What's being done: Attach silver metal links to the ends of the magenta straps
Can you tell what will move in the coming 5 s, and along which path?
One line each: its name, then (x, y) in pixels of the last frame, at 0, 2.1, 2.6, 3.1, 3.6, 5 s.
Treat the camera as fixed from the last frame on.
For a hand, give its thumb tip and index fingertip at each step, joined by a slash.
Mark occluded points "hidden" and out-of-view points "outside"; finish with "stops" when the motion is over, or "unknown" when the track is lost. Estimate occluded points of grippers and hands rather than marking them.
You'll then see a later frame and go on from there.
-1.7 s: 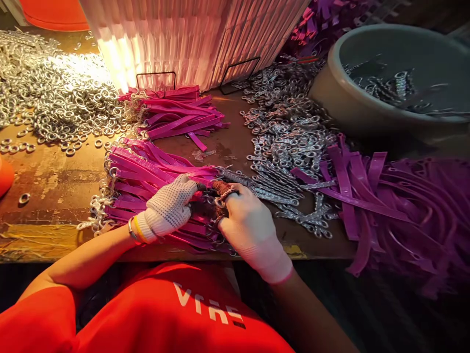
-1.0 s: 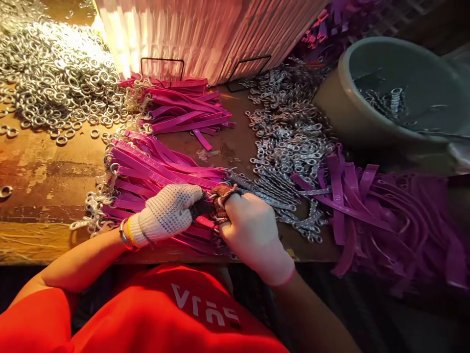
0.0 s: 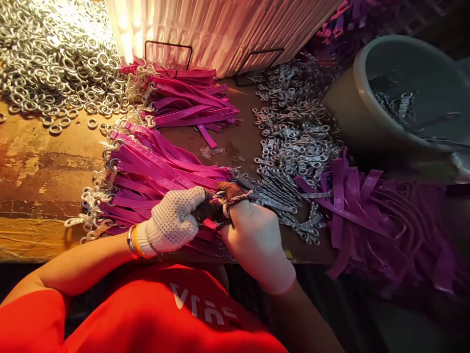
magenta strap: (162, 176) (186, 194) hidden hidden hidden hidden
silver metal link: (228, 204) (252, 229) hidden hidden hidden hidden
silver metal link: hidden hidden hidden (265, 202) (263, 195) (270, 175)
left hand: (210, 206)/(207, 214) (198, 196)/(188, 195) (218, 169)/(224, 168) (251, 182)/(250, 177) (261, 191)/(240, 200) (256, 101)/(250, 116)
right hand: (230, 214)/(218, 209) (252, 236)/(240, 239) (272, 207)/(259, 191) (261, 208)/(251, 193) (255, 187)/(246, 172) (267, 183)/(256, 161)

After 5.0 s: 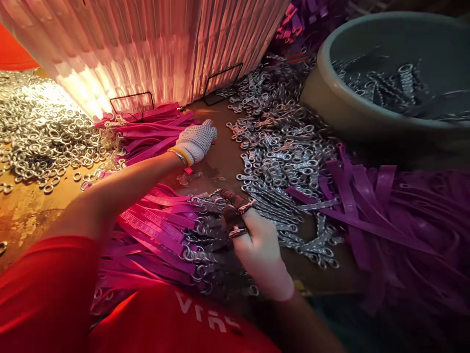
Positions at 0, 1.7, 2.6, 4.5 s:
magenta strap: (165, 137) (160, 218) (146, 226) hidden
silver metal link: (234, 211) (230, 249) hidden hidden
silver metal link: hidden hidden (251, 226) (231, 195)
left hand: (213, 134)/(211, 149) (124, 199)/(125, 189) (174, 216)/(174, 195) (196, 142)/(203, 146)
right hand: (232, 219)/(218, 196) (227, 244)/(218, 235) (240, 228)/(228, 213) (233, 204)/(225, 206)

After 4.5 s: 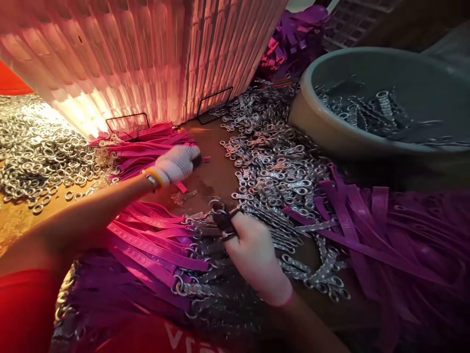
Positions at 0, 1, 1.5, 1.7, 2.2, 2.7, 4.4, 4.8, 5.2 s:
magenta strap: (156, 154) (148, 215) (148, 217) (148, 219) (127, 258) (143, 262) hidden hidden hidden
silver metal link: (226, 221) (189, 249) (188, 261) (188, 263) (193, 282) hidden hidden hidden hidden
silver metal link: hidden hidden hidden hidden (294, 289) (290, 267) outside outside outside
left hand: (191, 164)/(197, 168) (165, 249)/(155, 265) (163, 264)/(160, 275) (163, 268)/(162, 278) (132, 272)/(134, 276) (115, 235)/(128, 220) (138, 308)/(164, 292) (133, 302)/(144, 290) (145, 301)/(147, 302)
right hand: (229, 230)/(221, 233) (193, 266)/(183, 263) (191, 280)/(178, 267) (194, 281)/(184, 273) (192, 290)/(188, 283) (316, 296)/(287, 275) (157, 277)/(156, 270) (141, 319)/(146, 298) (156, 315)/(150, 297)

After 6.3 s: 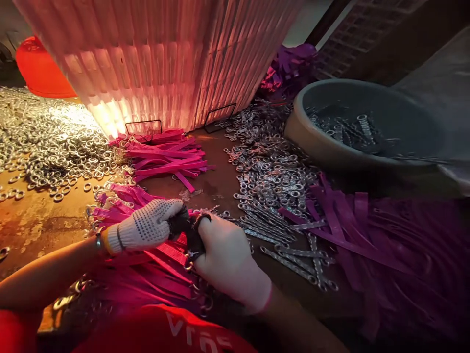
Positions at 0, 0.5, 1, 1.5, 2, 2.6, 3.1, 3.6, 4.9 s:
magenta strap: hidden hidden (172, 150) (171, 158) (178, 202) (162, 202) (148, 231) (173, 243) hidden
silver metal link: (195, 240) (208, 222) (237, 211) (227, 217) (192, 235) (192, 236) (195, 248) hidden hidden
silver metal link: hidden hidden hidden hidden hidden hidden (292, 262) (283, 257) (184, 254)
left hand: (173, 224)/(178, 228) (191, 218)/(196, 217) (209, 159)/(210, 156) (198, 181)/(196, 179) (179, 223)/(166, 238) (175, 238)/(173, 242) (149, 222)/(149, 225) (132, 189)/(154, 198) (175, 238)/(179, 218)
right hand: (198, 244)/(195, 237) (207, 230)/(206, 227) (235, 205)/(223, 203) (229, 228)/(213, 216) (192, 240)/(186, 238) (196, 244)/(189, 239) (196, 251)/(195, 246) (297, 256)/(283, 247) (193, 252)/(177, 248)

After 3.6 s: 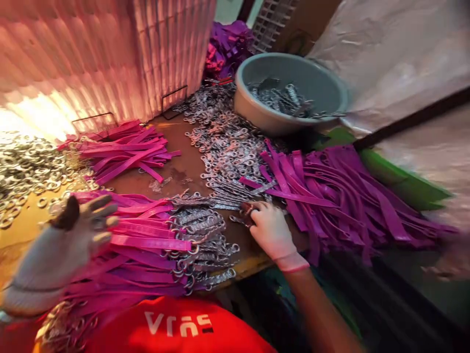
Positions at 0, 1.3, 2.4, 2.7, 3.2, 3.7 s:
magenta strap: hidden hidden (125, 151) (123, 155) (122, 208) (105, 225)
silver metal link: (248, 224) (146, 252) (170, 235) (182, 216) (158, 234) (162, 245)
left hand: (82, 198)/(115, 202) (137, 237)/(145, 215) (162, 153)/(157, 152) (161, 156)/(159, 158) (146, 222)/(137, 238) (146, 248)/(150, 254)
right hand: (259, 220)/(248, 215) (163, 246)/(147, 246) (175, 239)/(167, 236) (187, 223)/(170, 211) (169, 234)/(162, 237) (178, 248)/(167, 246)

